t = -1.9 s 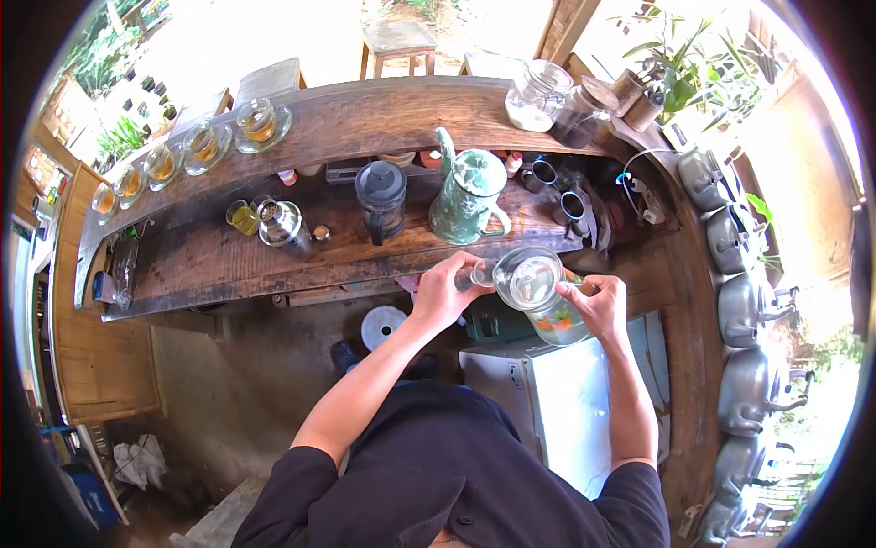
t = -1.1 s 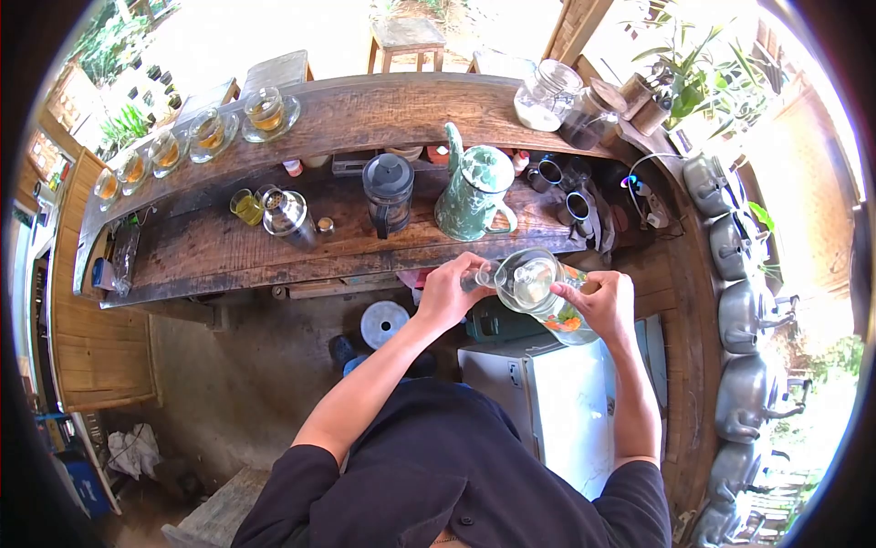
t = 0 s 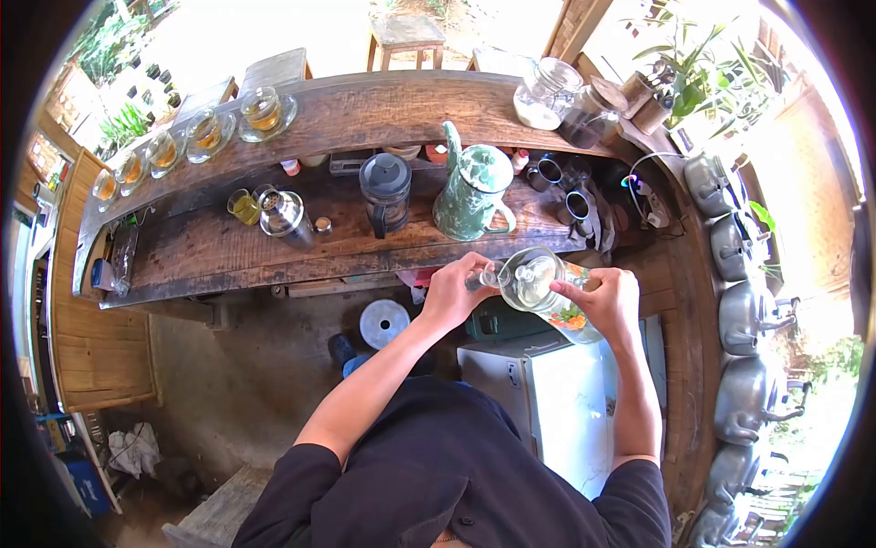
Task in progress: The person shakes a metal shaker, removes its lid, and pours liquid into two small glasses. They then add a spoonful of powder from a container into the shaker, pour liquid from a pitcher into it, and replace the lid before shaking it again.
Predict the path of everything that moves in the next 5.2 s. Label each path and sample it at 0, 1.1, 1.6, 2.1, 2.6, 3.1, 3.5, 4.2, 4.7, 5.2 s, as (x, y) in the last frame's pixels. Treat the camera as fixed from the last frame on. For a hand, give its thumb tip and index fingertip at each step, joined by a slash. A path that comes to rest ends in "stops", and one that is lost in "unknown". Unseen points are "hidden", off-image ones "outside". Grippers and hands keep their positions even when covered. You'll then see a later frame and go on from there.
clear double-ended jigger: (483, 278) (487, 277) (490, 273) (478, 262) (462, 269) (456, 264) (449, 258) (433, 258) (357, 267) (243, 258)
glass pitcher with orange print: (550, 293) (550, 288) (552, 283) (534, 275) (558, 237) (540, 207) (540, 198) stops
left hand: (496, 287)/(487, 266) (502, 289)/(492, 268) (498, 284)/(491, 261) (489, 278)/(475, 252) (476, 283)/(461, 259) (469, 276)/(452, 253) (460, 272)/(443, 249) (445, 271)/(426, 248) (365, 277)/(348, 257) (240, 266)/(232, 248)
right hand: (547, 288)/(597, 304) (541, 284)/(594, 293) (552, 279)/(597, 290) (569, 266)/(573, 293) (606, 242)/(589, 260) (575, 216)/(558, 218) (571, 209)/(557, 210) (577, 233)/(574, 229) (363, 293)/(372, 254) (249, 278)/(252, 253)

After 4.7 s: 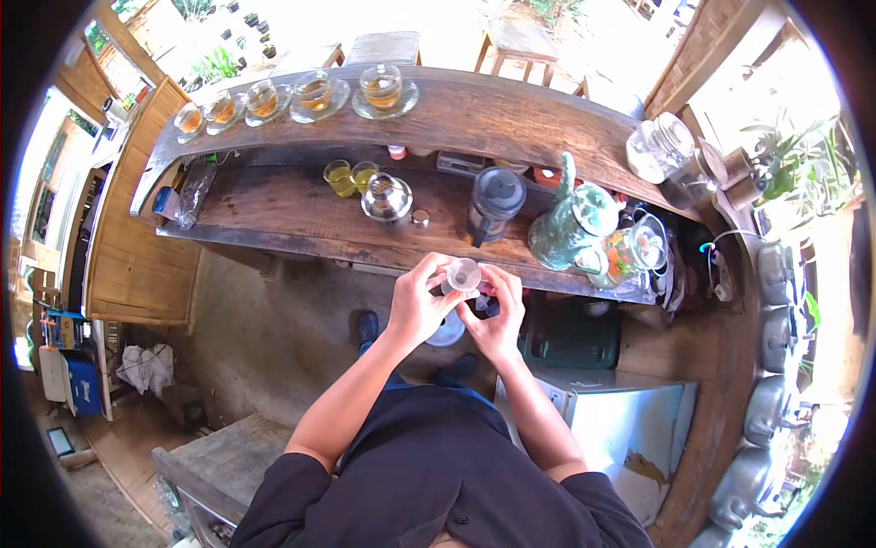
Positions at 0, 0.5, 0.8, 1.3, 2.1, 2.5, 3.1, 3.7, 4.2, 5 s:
clear double-ended jigger: (461, 277) (366, 243) (337, 221) (337, 194) (349, 187) (369, 192) (367, 190) (345, 190) (342, 190) (469, 278)
left hand: (467, 289)/(456, 265) (337, 242)/(333, 222) (308, 220)/(304, 201) (310, 195)/(309, 177) (323, 182)/(324, 171) (335, 184)/(337, 171) (335, 178)/(339, 172) (318, 178)/(324, 181) (312, 177)/(319, 183) (427, 284)/(437, 257)
right hand: (458, 302)/(480, 268) (340, 255)/(351, 232) (310, 229)/(316, 211) (313, 205)/(318, 189) (320, 193)/(329, 182) (335, 192)/(350, 189) (336, 187)/(349, 188) (314, 184)/(331, 186) (313, 186)/(324, 191) (443, 273)/(460, 266)

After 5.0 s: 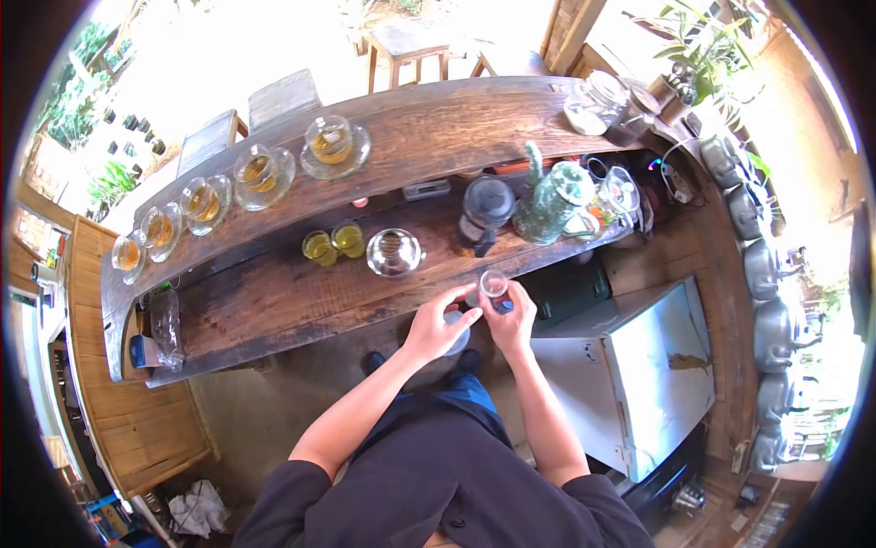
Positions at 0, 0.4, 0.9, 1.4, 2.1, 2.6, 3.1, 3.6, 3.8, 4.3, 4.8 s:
clear double-ended jigger: (490, 288) (518, 243) (506, 239) (508, 243) (508, 243) hidden hidden hidden hidden hidden hidden
metal shaker cup: (394, 258) (394, 258) (394, 258) (394, 258) (386, 269) (368, 276) (352, 283) (353, 289) (355, 291) (354, 285) (362, 283)
metal shaker strainer lid: (393, 251) (393, 251) (393, 251) (393, 251) (382, 261) (367, 268) (356, 271) (364, 259) (368, 259) (366, 249) (371, 248)
left hand: (476, 313)/(469, 286) (500, 262)/(479, 243) (492, 246)/(476, 241) (429, 291)/(399, 292) (407, 283)/(362, 245) (384, 288)/(357, 250) (376, 299)/(346, 252) (371, 312)/(342, 259) (370, 315)/(344, 257) (364, 302)/(333, 253) (365, 311)/(339, 254)
right hand: (481, 296)/(493, 283) (524, 251)/(533, 246) (515, 251)/(525, 240) (469, 283)/(468, 272) (423, 273)/(423, 252) (352, 281)/(367, 244) (339, 271)/(348, 255) (335, 256)/(346, 248) (340, 258)/(349, 250) (341, 241)/(351, 239) (336, 245)/(369, 208)

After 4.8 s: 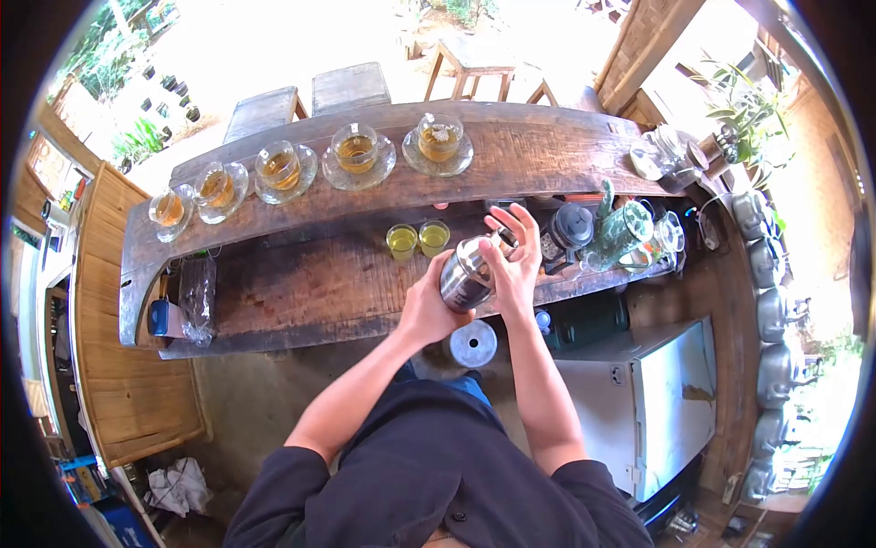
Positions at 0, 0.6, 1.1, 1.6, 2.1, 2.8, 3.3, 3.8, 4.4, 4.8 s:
metal shaker cup: (464, 282) (462, 283) (463, 287) (459, 297) (464, 295) (466, 301) (420, 290) (397, 305) (353, 386) (248, 408)
metal shaker strainer lid: (486, 251) (482, 246) (494, 252) (494, 260) (488, 251) (501, 243) (479, 278) (470, 276) stops
left hand: (470, 310)/(454, 250) (474, 314)/(457, 257) (475, 321)/(456, 256) (463, 332)/(462, 270) (471, 331)/(460, 270) (471, 338)/(463, 276) (435, 324)/(408, 268) (408, 335)/(379, 284) (375, 408)/(330, 365) (277, 423)/(231, 393)
right hand: (475, 241)/(504, 213) (453, 266)/(482, 226) (482, 245)/(494, 229) (484, 254)/(486, 244) (477, 235)/(478, 232) (495, 226)/(489, 222) (466, 268)/(479, 259) (454, 272)/(476, 255) (347, 426)/(355, 358) (245, 446)/(222, 396)

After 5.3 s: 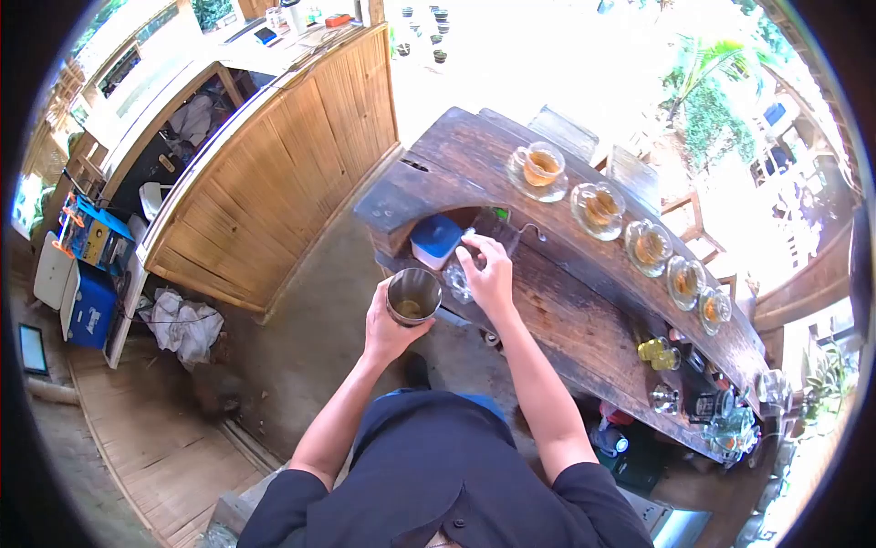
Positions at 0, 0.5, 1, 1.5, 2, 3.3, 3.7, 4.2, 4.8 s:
metal shaker cup: (413, 297) (404, 273) (403, 270) (406, 274) (407, 277) (412, 265) (410, 271) (403, 273) (394, 274)
blue plastic container lid: (437, 234) (433, 236) (433, 188) (432, 184) (432, 184) (432, 184) (432, 184) (430, 189) (431, 236)
small metal spoon: hidden hidden (431, 233) (441, 234) (440, 235) (452, 231) (442, 240) (432, 239) hidden
left hand: (433, 320)/(403, 279) (421, 294)/(392, 256) (417, 291)/(389, 254) (418, 295)/(391, 259) (419, 298)/(392, 263) (425, 288)/(397, 252) (422, 294)/(393, 258) (417, 296)/(388, 262) (409, 294)/(380, 260)
right hand: (460, 252)/(465, 239) (426, 253)/(442, 221) (426, 210)/(442, 179) (458, 230)/(471, 225) (454, 232)/(457, 231) (474, 237)/(471, 237) (458, 233)/(466, 225) (424, 208)/(436, 177) (426, 252)/(436, 223)

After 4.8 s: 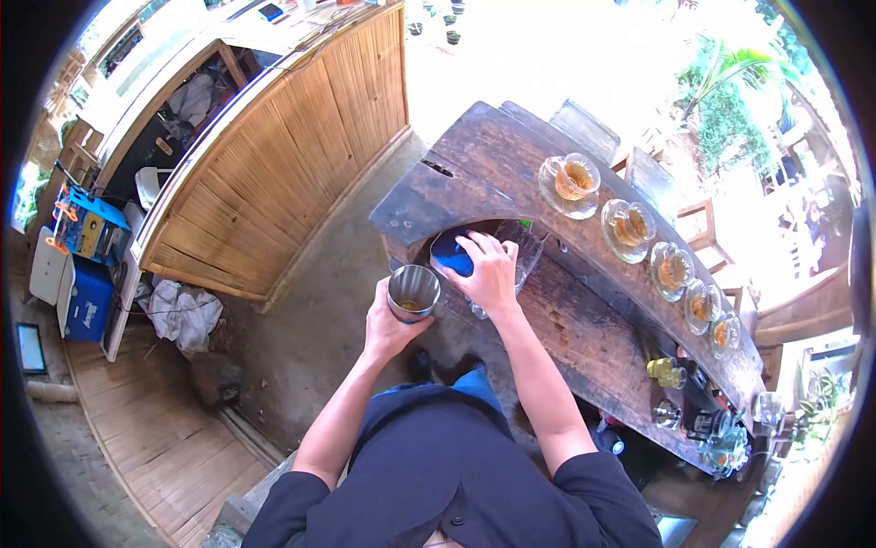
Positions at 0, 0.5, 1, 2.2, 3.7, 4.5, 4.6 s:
metal shaker cup: (413, 293) (434, 304) (573, 424) (694, 481) (708, 472) stops
green marbled enamel teapot: (721, 444) (721, 444) (721, 444) (721, 444) (720, 458) (725, 493) (726, 496)
left hand: (429, 316)/(398, 277) (449, 330)/(422, 284) (559, 443)/(573, 399) (683, 499)/(699, 473) (701, 486)/(713, 462) (706, 483)/(720, 460) (706, 483)/(720, 460)
right hand: (448, 270)/(460, 238) (470, 284)/(486, 255) (568, 450)/(605, 417) (703, 489)/(706, 489) (726, 468)/(718, 480) (732, 499)/(727, 510) (733, 501)/(728, 511)

